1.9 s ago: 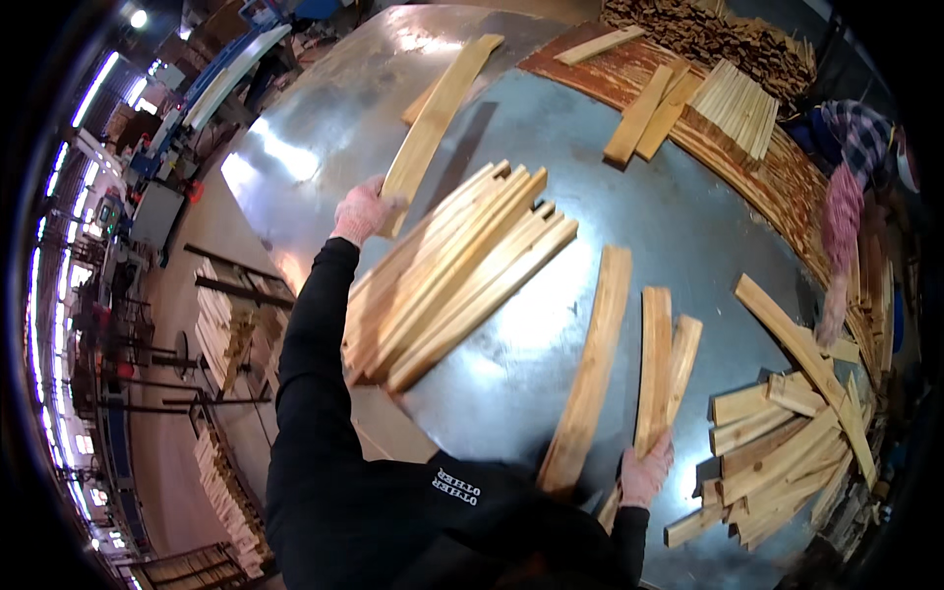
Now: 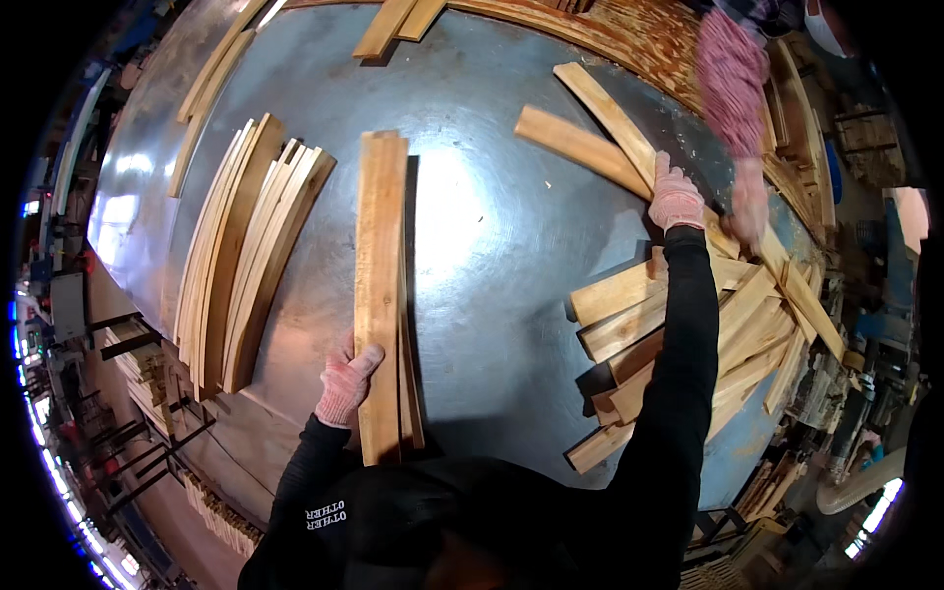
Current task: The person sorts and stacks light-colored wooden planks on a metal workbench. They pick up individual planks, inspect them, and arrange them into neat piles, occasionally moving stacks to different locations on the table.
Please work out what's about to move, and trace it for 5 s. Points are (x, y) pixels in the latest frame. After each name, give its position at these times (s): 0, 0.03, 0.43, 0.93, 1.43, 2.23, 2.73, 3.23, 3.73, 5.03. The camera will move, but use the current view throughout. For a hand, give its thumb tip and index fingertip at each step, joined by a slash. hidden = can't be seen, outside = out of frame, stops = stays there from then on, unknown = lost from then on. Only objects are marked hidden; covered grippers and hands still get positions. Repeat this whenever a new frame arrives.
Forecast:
bundle of tan wooden planks: (381, 295) (378, 298) (388, 309) (388, 309) (388, 309) (431, 324) (402, 316) (359, 314) (384, 317) (295, 320)
pale wooden plank: (625, 136) (626, 136) (586, 199) (223, 238) hidden hidden hidden hidden hidden hidden
orange-toned wooden plank: (608, 159) (608, 159) (608, 159) (629, 224) (672, 191) (482, 301) (518, 301) (407, 264) (482, 287) (385, 155)
left hand: (382, 344)/(381, 322) (379, 351)/(378, 328) (389, 344)/(346, 312) (238, 314)/(220, 296) (368, 359)/(297, 317) (448, 354)/(431, 327) (397, 347)/(392, 314) (341, 335)/(349, 325) (380, 356)/(380, 327) (238, 418)/(263, 411)
right hand: (657, 199)/(663, 161) (657, 200)/(660, 164) (576, 233)/(574, 217) (610, 235)/(619, 179) (666, 71)/(622, 95) (469, 331)/(471, 311) (505, 323)/(513, 307) (376, 317)/(399, 296) (437, 332)/(457, 320) (339, 161)/(340, 162)

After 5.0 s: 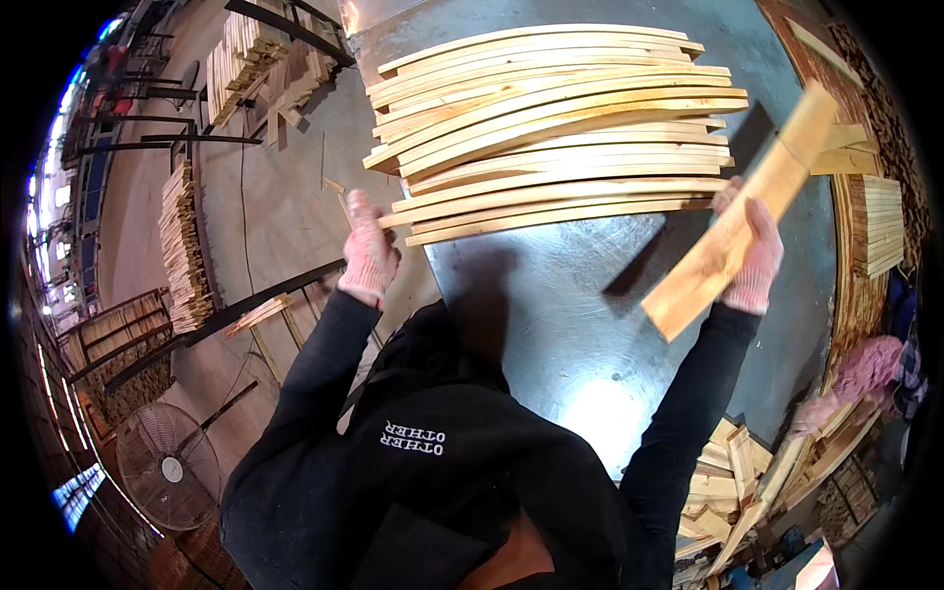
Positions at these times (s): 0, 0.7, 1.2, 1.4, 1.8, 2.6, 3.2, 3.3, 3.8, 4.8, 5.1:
bundle of tan wooden planks: (561, 211) (561, 211) (561, 211) (561, 211) (561, 211) (561, 211) (561, 211) (575, 205) (587, 233) (595, 237) (588, 176)
small bunch of wooden planks: hidden (709, 353) (760, 251) (760, 188) (755, 188) (746, 363) (642, 358) (642, 358) (655, 374) (649, 367) (645, 333)
thin pale wooden plank: hidden hidden hidden hidden hidden (608, 319) (559, 186) (559, 186) (559, 186) hidden hidden
left hand: (349, 196)/(377, 211) (661, 385)/(666, 329) (408, 188)/(406, 185) (409, 193)/(404, 196) (393, 208)/(394, 203) (505, 310)/(498, 283) (462, 238)/(458, 228) (453, 218)/(437, 210) (461, 272)/(473, 215) (606, 280)/(621, 233) (554, 188)/(582, 163)
right hand: (754, 205)/(737, 186) (610, 389)/(673, 383) (761, 252)/(742, 226) (763, 194)/(740, 174) (764, 205)/(735, 172) (736, 359)/(732, 341) (608, 354)/(628, 361) (610, 358)/(628, 361) (616, 386)/(644, 385) (563, 417)/(614, 425) (576, 369)/(631, 374)

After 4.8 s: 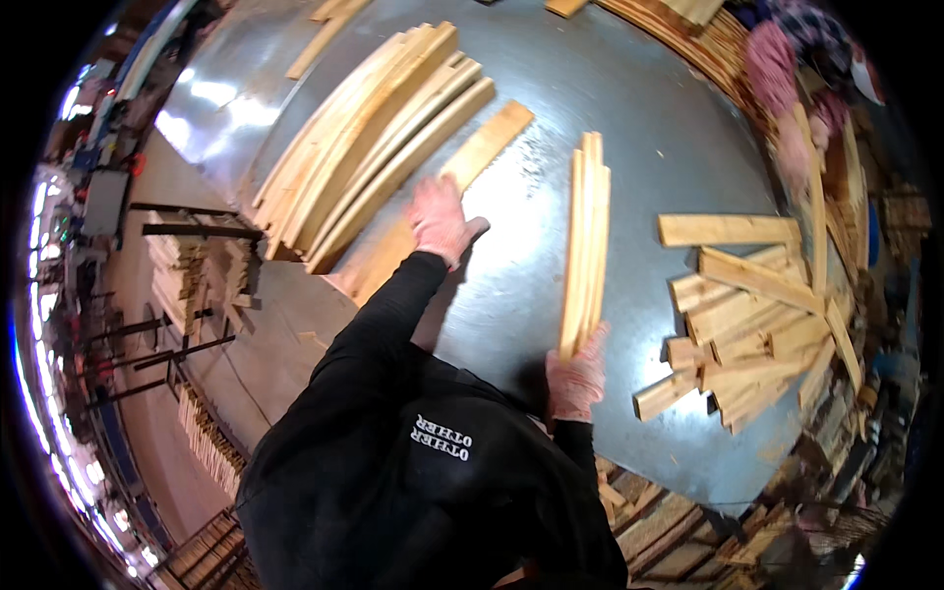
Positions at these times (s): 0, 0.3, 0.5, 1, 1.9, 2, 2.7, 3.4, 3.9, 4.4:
bundle of tan wooden planks: (435, 192) (402, 163) (392, 149) (392, 149) hidden hidden hidden hidden hidden hidden
small bunch of wooden planks: (586, 251) (548, 226) (495, 188) (457, 157) hidden hidden hidden hidden hidden hidden
bundle of pale wooden planks: hidden hidden hidden hidden (729, 258) (729, 258) (724, 272) (613, 255) (611, 259) (632, 263)
left hand: (482, 216)/(456, 176) (398, 192)/(402, 162) (372, 177)/(346, 130) (324, 172)/(300, 142) (323, 183)/(293, 135) (395, 193)/(377, 138) (661, 297)/(658, 267) (594, 301)/(572, 299) (587, 296)/(574, 284) (603, 308)/(591, 285)
right hand: (556, 351)/(607, 323) (520, 298)/(574, 267) (447, 240)/(509, 226) (397, 205)/(469, 192) (663, 247)/(690, 255) (695, 266)/(728, 288) (653, 311)/(691, 305) (614, 306)/(660, 292) (645, 300)/(682, 290) (597, 294)/(617, 283)

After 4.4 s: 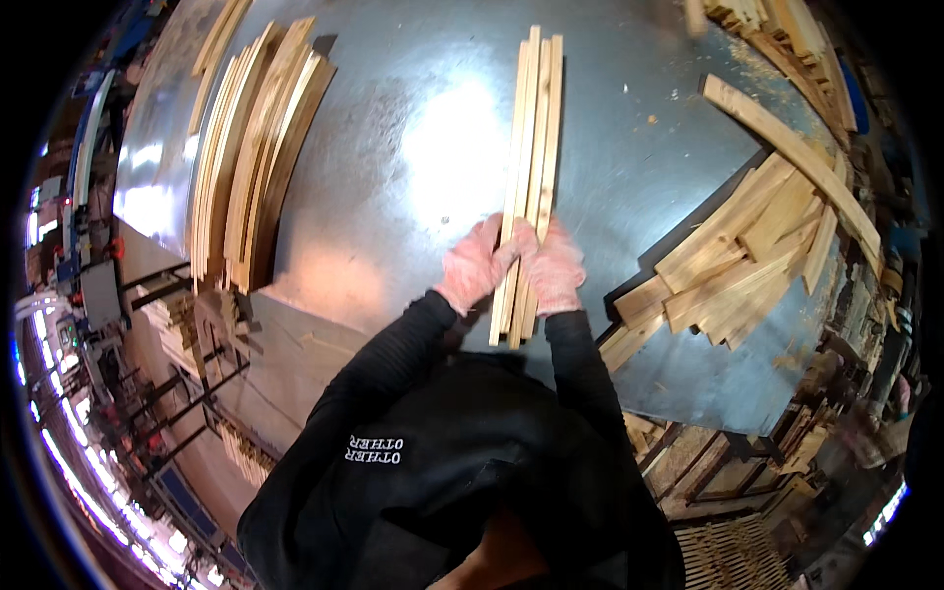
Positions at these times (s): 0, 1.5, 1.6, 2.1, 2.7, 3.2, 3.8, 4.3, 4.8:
bundle of pale wooden planks: (531, 184) (332, 150) (313, 138) (297, 147) stops
long light wooden plank: (804, 155) (804, 155) (804, 155) (475, 12) (486, 130) (498, 122) (532, 110) (516, 141) hidden
bunch of golden wooden planks: hidden hidden hidden (749, 122) (618, 146) (536, 119) (544, 101) (542, 119) (488, 185)
orange-toned wooden plank: hidden hidden hidden (677, 7) (677, 7) (706, 45) hidden hidden hidden
yellowish wooden plank: hidden hidden hidden hidden hidden (798, 135) (782, 116) (667, 141) (585, 176)
left hand: (520, 242)/(508, 219) (341, 234)/(312, 220) (329, 234)/(289, 211) (366, 189)/(348, 158) (496, 174)/(518, 190) (534, 235)/(542, 232) (526, 213)/(530, 211) (526, 208)/(514, 200) (476, 229)/(489, 210)
right hand: (517, 227)/(548, 209) (326, 211)/(377, 176) (314, 205)/(346, 175) (520, 42)/(538, 33) (621, 144)/(646, 131) (676, 70)/(701, 52) (782, 144)/(806, 121) (662, 112)/(639, 127) (574, 155)/(598, 166)

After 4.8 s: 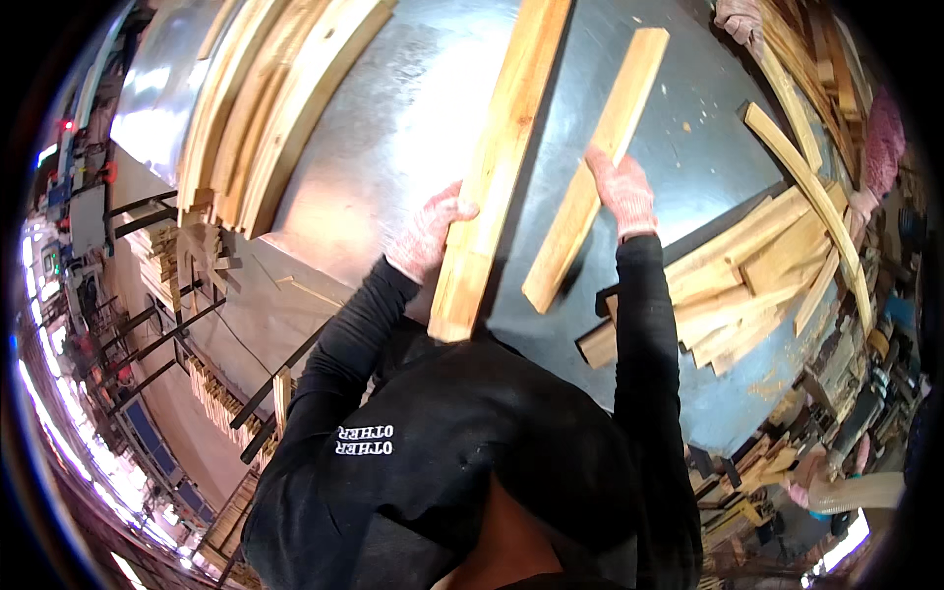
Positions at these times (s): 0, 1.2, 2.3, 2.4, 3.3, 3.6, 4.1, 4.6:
bunch of golden wooden planks: (497, 162) (333, 116) stops
yellowish wooden plank: (597, 170) (419, 75) hidden hidden hidden hidden hidden hidden
smooth tan wooden plank: hidden outside (439, 66) (436, 55) hidden hidden hidden hidden
stack of knotty wooden planks: hidden hidden hidden hidden hidden hidden (587, 136) (512, 75)
left hand: (477, 205)/(493, 187) (401, 214)/(418, 196) (262, 100)/(227, 62) (266, 112)/(232, 71) (225, 128)/(213, 116) (249, 132)/(244, 106) (557, 190)/(570, 208) (468, 235)/(454, 192)
right hand: (591, 147)/(611, 162) (461, 53)/(477, 28) (409, 197)/(410, 197) (402, 190)/(406, 189) (226, 153)/(272, 121) (596, 111)/(663, 113) (609, 220)/(615, 209) (504, 147)/(540, 123)

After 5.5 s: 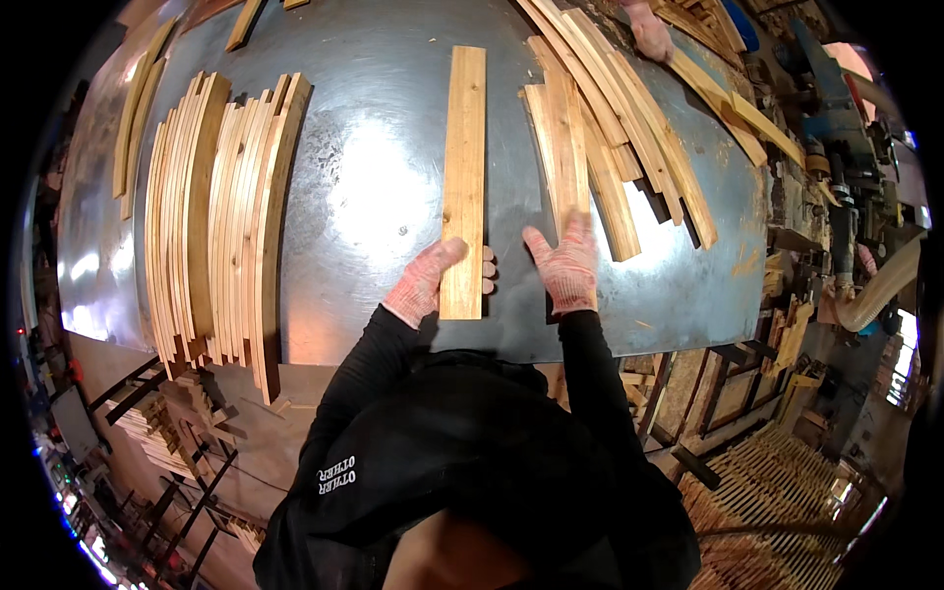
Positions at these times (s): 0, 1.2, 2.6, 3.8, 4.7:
stack of knotty wooden planks: (465, 181) (481, 195) (453, 170) (447, 174) (456, 175)
light wooden plank: hidden (584, 153) (584, 128) hidden hidden
pair of long wooden planks: hidden (645, 122) (645, 122) (601, 100) (525, 172)
left hand: (460, 245)/(482, 249) (507, 254)/(499, 253) (489, 238)/(420, 212) (484, 266)/(431, 225) (506, 259)/(448, 217)
right hand: (526, 239)/(558, 218) (628, 144)/(646, 123) (588, 205)/(621, 178) (652, 158)/(673, 132) (536, 206)/(529, 212)

